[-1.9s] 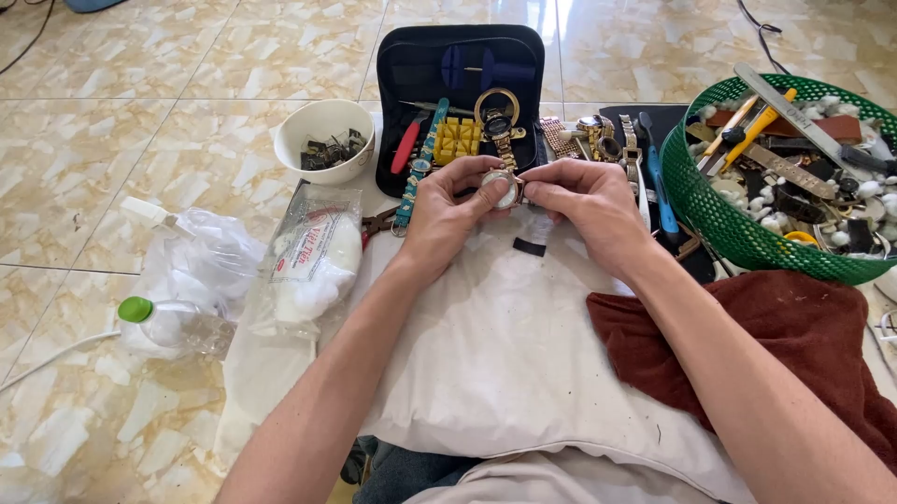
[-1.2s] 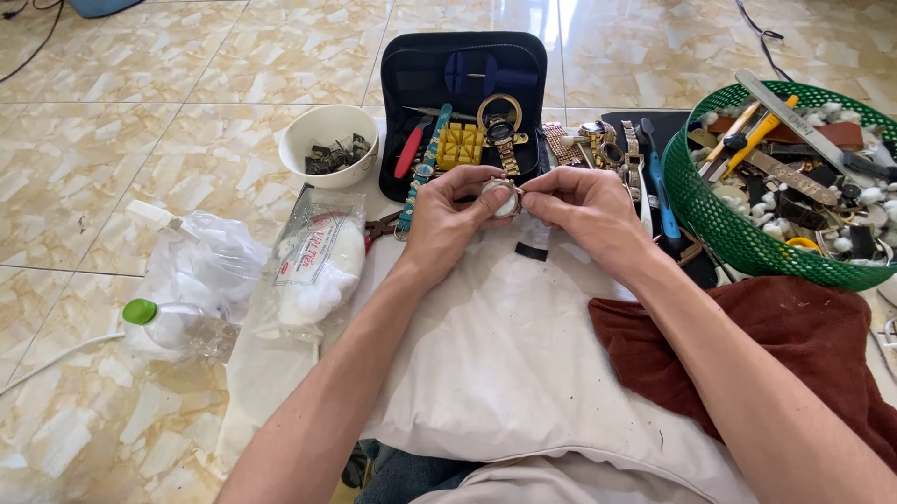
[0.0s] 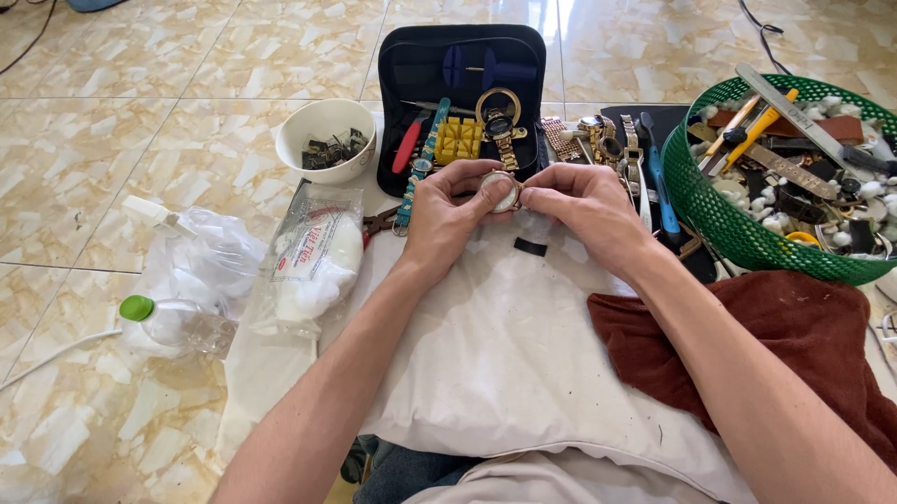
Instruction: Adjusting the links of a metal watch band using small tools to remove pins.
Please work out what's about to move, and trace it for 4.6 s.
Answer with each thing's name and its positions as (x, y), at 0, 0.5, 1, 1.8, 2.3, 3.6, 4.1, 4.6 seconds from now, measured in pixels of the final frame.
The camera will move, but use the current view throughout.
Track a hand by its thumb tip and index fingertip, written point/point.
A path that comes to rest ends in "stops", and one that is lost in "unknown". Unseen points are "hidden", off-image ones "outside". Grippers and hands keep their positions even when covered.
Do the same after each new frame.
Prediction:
left hand: (507, 179)/(500, 162) (506, 182)/(501, 165) (506, 185)/(502, 165) (515, 189)/(512, 161) (512, 191)/(511, 164) (515, 187)/(512, 161) (518, 190)/(522, 157) (520, 210)/(520, 170)

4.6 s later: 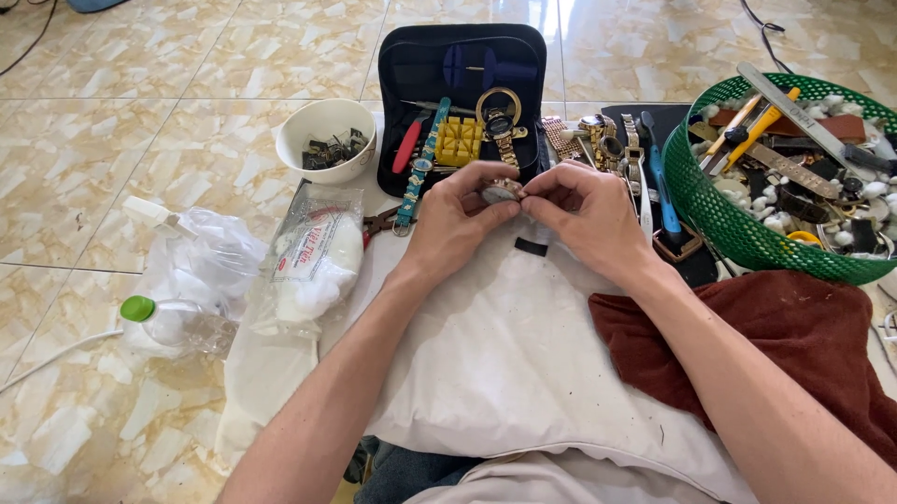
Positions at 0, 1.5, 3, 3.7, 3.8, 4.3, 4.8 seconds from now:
metal link-band wristwatch: (502, 193) (504, 182) (511, 208) (521, 201) stops
left hand: (520, 211)/(519, 170) (521, 200)/(499, 197) (510, 197)/(498, 195) (511, 197)/(512, 191) (517, 194)/(516, 188) (505, 179)/(504, 185) (501, 196)/(507, 181)
right hand: (529, 207)/(526, 195) (524, 209)/(518, 187) (534, 197)/(530, 155) (530, 198)/(526, 174) stops

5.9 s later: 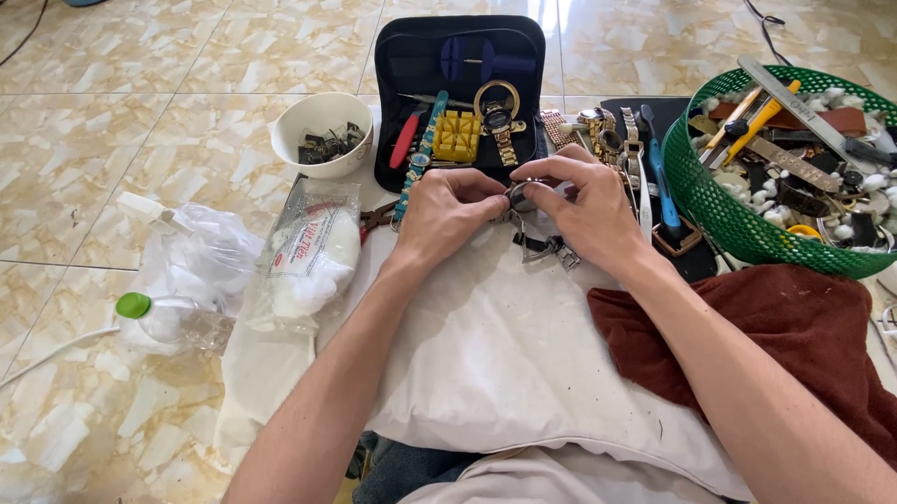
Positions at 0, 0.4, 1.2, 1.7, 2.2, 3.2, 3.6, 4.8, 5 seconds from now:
left hand: (502, 204)/(507, 189) (506, 207)/(507, 189) (513, 206)/(492, 201) (516, 217)/(498, 204) (496, 217)/(498, 202) (506, 213)/(509, 195) (514, 215)/(514, 195) stops
right hand: (529, 192)/(513, 175) (538, 192)/(511, 176) (540, 189)/(508, 170) (538, 189)/(507, 173) (536, 190)/(509, 173) (538, 186)/(515, 175) (547, 189)/(524, 167) (616, 182)/(619, 175) (617, 185)/(628, 176)

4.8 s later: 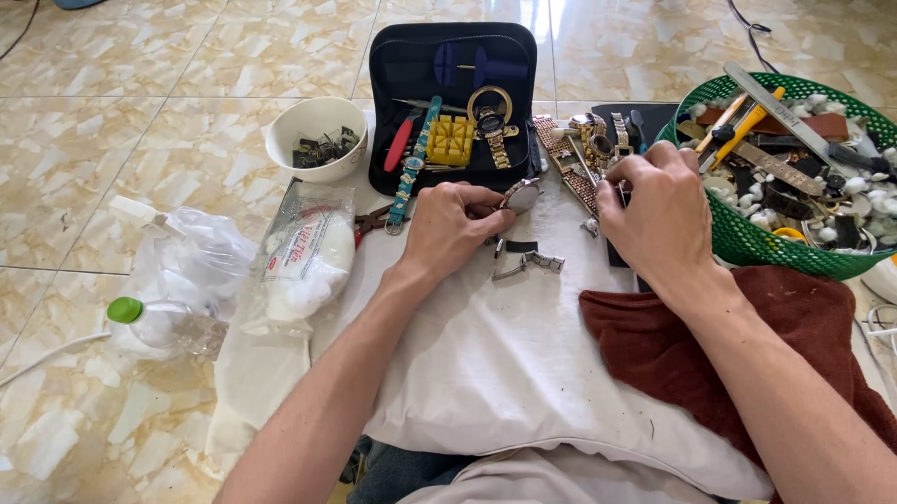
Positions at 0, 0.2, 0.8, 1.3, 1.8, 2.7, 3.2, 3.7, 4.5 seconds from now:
silver metal tweezers: hidden hidden hidden (612, 184) (600, 204) (579, 190) (555, 209) (557, 224) (546, 224)
right hand: (610, 187)/(613, 180) (611, 190)/(622, 181) (627, 189)/(636, 174) (617, 193)/(623, 174) (615, 189)/(619, 178) (597, 178)/(579, 170) (552, 215)/(544, 195) (547, 227)/(541, 213) (542, 228)/(538, 222)

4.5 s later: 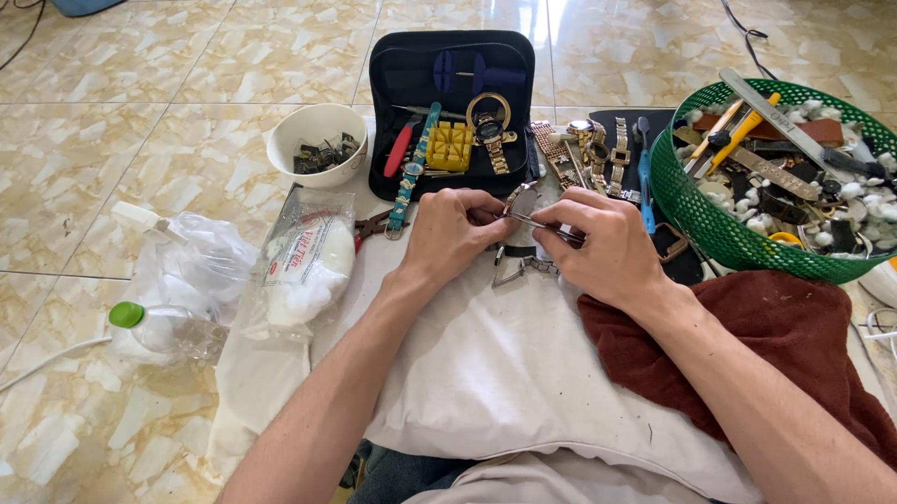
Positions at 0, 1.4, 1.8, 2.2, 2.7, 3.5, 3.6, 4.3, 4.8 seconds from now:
left hand: (514, 226)/(508, 213) (514, 228)/(508, 215) (515, 226)/(509, 213) (516, 226)/(509, 212) (515, 226)/(510, 210) (499, 176)/(508, 195) (508, 179)/(515, 191) (518, 188)/(534, 181) (517, 186)/(532, 179)

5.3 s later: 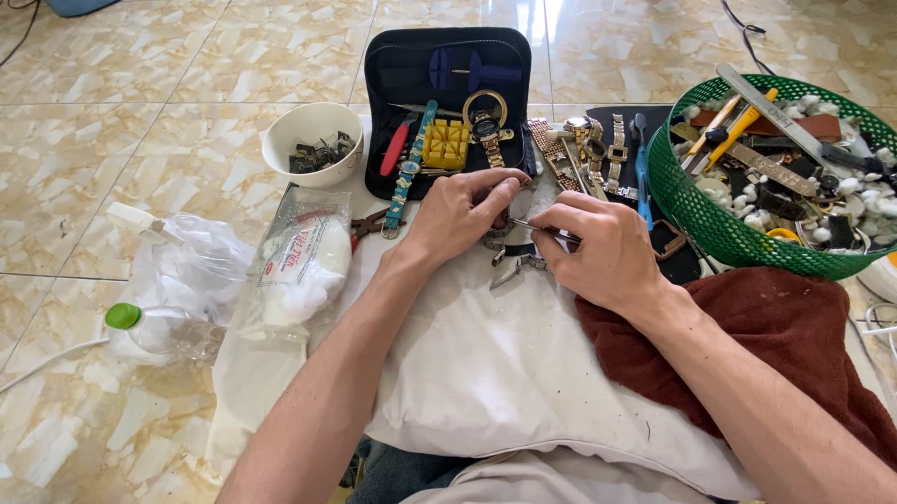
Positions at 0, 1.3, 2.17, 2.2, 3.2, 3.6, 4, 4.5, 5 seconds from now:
silver metal tweezers: (544, 230) (543, 231) (531, 229) (531, 229) (526, 232) stops

